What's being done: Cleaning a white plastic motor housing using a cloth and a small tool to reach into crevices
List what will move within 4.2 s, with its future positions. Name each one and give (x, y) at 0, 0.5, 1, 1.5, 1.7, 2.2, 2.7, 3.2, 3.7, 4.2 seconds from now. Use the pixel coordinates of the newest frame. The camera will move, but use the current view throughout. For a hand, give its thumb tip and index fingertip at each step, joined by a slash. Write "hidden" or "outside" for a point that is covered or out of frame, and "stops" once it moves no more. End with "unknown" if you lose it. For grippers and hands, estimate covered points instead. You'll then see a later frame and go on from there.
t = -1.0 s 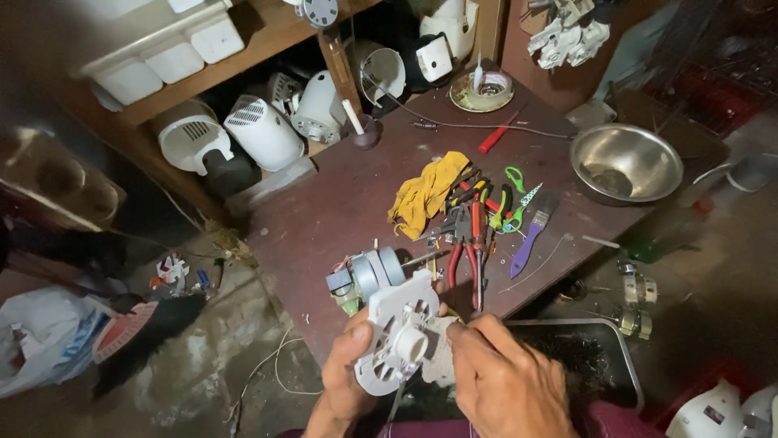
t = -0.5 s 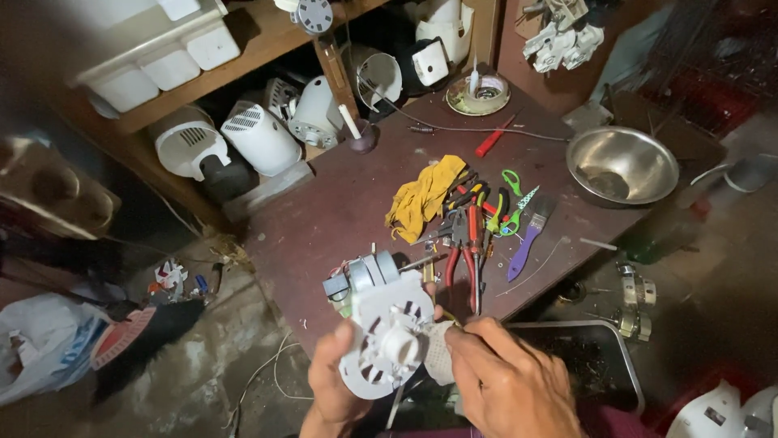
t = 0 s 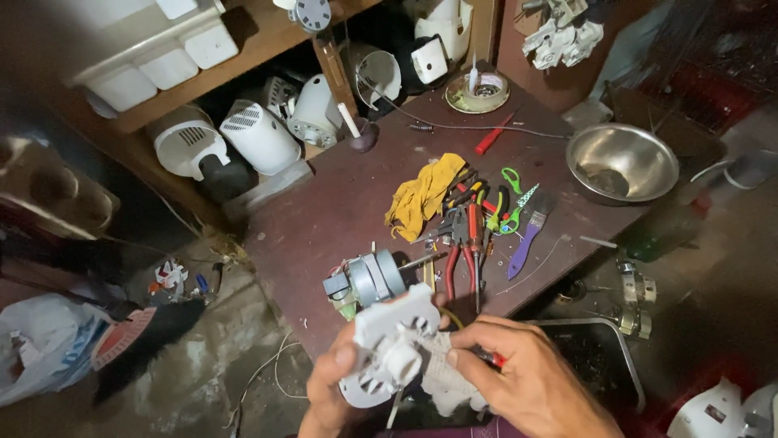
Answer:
white plastic motor housing: (389, 348) (412, 337) (417, 340) (417, 328) (414, 325) (396, 340) (387, 342) (398, 338) (399, 340) (387, 367)
grey-white cleaning cloth: (447, 377) (443, 340) (459, 389) (445, 346) (442, 324) (426, 361) (450, 381) (451, 362) (459, 384) (483, 329)
small red-handled screwdriver: (485, 354) (483, 350) (482, 346) hidden hidden hidden (497, 381) (479, 344) (506, 385) (511, 347)
left hand: (355, 353)/(424, 294) (400, 339)/(428, 289) (401, 370)/(431, 297) (404, 344)/(426, 287) (406, 343)/(425, 292) (391, 343)/(418, 308) (374, 341)/(416, 292) (388, 345)/(409, 281) (384, 367)/(411, 283) (334, 338)/(436, 308)
right hand: (453, 356)/(450, 355) (457, 333)/(450, 318) (449, 354)/(442, 360) (452, 330)/(442, 323) (452, 332)/(440, 315) (441, 342)/(429, 327) (444, 338)/(445, 344) (443, 334)/(436, 328) (448, 345)/(445, 344) (497, 287)/(488, 283)

